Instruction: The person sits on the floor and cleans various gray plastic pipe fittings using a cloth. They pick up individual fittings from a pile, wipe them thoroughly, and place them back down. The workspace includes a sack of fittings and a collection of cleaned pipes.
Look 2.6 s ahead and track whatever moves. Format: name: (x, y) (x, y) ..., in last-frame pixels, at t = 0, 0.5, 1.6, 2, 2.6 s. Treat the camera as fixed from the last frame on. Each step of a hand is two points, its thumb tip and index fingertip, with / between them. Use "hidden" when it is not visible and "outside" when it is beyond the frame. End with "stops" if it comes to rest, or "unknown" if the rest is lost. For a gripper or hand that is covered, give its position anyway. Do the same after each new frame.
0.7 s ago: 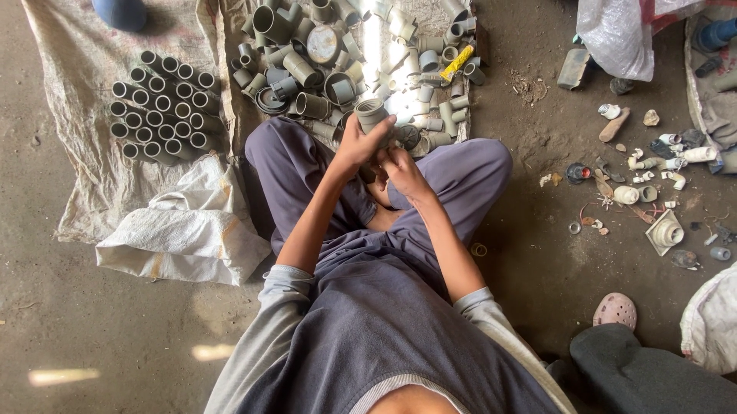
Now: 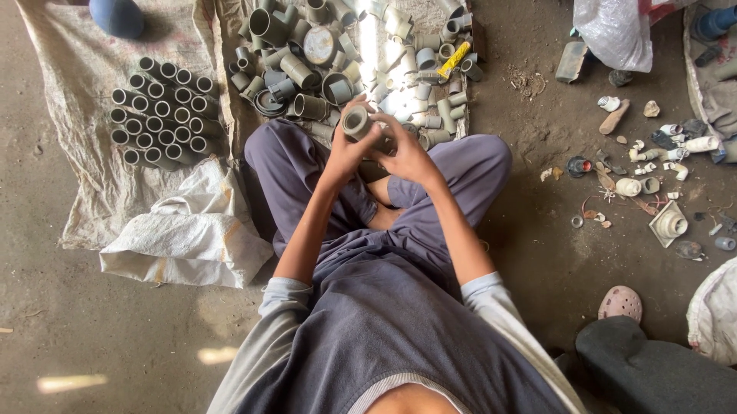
gray plastic pipe fitting: (358, 124) (373, 139) (364, 145) (364, 141) (376, 150)
left hand: (384, 128)/(377, 112) (369, 147)/(366, 121) (351, 160)/(353, 145) (354, 152)/(349, 146) (382, 181)/(368, 147)
right hand: (366, 148)/(372, 123) (375, 142)/(365, 118) (367, 145)/(380, 114) (367, 146)/(384, 116) (371, 128)/(372, 122)

